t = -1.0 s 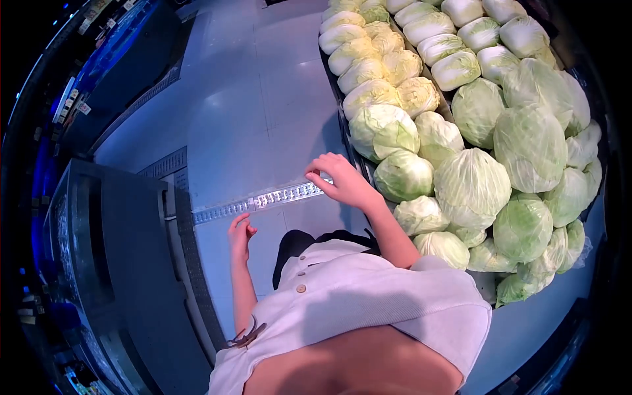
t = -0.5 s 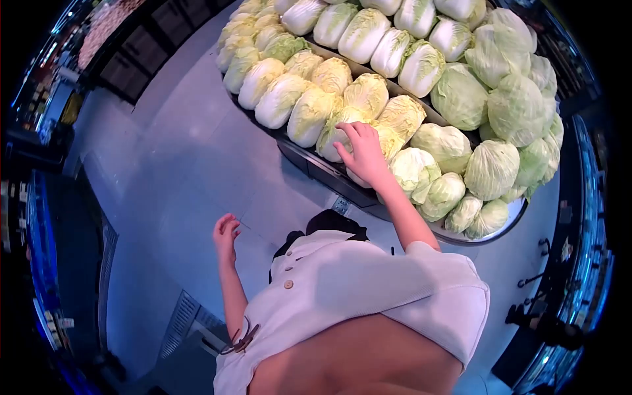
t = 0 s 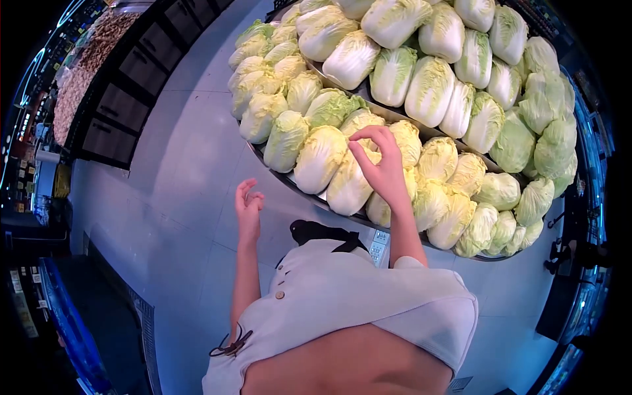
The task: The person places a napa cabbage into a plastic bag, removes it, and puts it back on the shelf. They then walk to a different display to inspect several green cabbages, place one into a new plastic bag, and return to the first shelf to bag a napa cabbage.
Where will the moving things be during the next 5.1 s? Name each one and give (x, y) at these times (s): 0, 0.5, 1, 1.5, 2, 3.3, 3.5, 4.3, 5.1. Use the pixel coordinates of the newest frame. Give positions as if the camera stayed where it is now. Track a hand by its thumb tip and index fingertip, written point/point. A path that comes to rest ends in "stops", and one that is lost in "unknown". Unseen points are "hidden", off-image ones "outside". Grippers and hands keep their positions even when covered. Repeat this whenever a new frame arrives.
left hand: (258, 206)/(252, 184) (188, 174)/(189, 158) (179, 103)/(189, 90) (200, 52)/(210, 43) (240, 6)/(245, 5) outside outside outside outside
right hand: (353, 147)/(357, 141) (197, 105)/(200, 104) (179, 58)/(182, 58) (219, 8)/(221, 8) outside outside outside outside outside

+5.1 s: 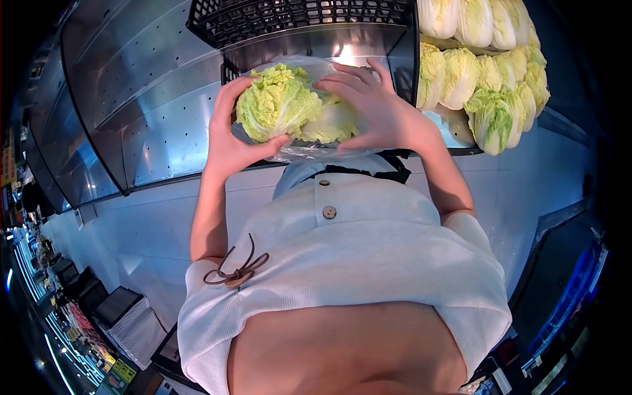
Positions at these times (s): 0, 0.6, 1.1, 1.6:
clear plastic bag: (321, 107) (319, 109) (313, 115) (311, 114)
green leafy napa cabbage: (276, 104) (271, 113) (257, 122) (254, 127)
pale yellow napa cabbage: (331, 118) (327, 125) (317, 127) (312, 132)
left hand: (283, 137)/(257, 81) (278, 147)/(256, 94) (265, 153)/(238, 104) (264, 158)/(236, 107)
right hand: (344, 146)/(322, 84) (348, 134)/(334, 103) (337, 138)/(322, 103) (335, 145)/(318, 111)

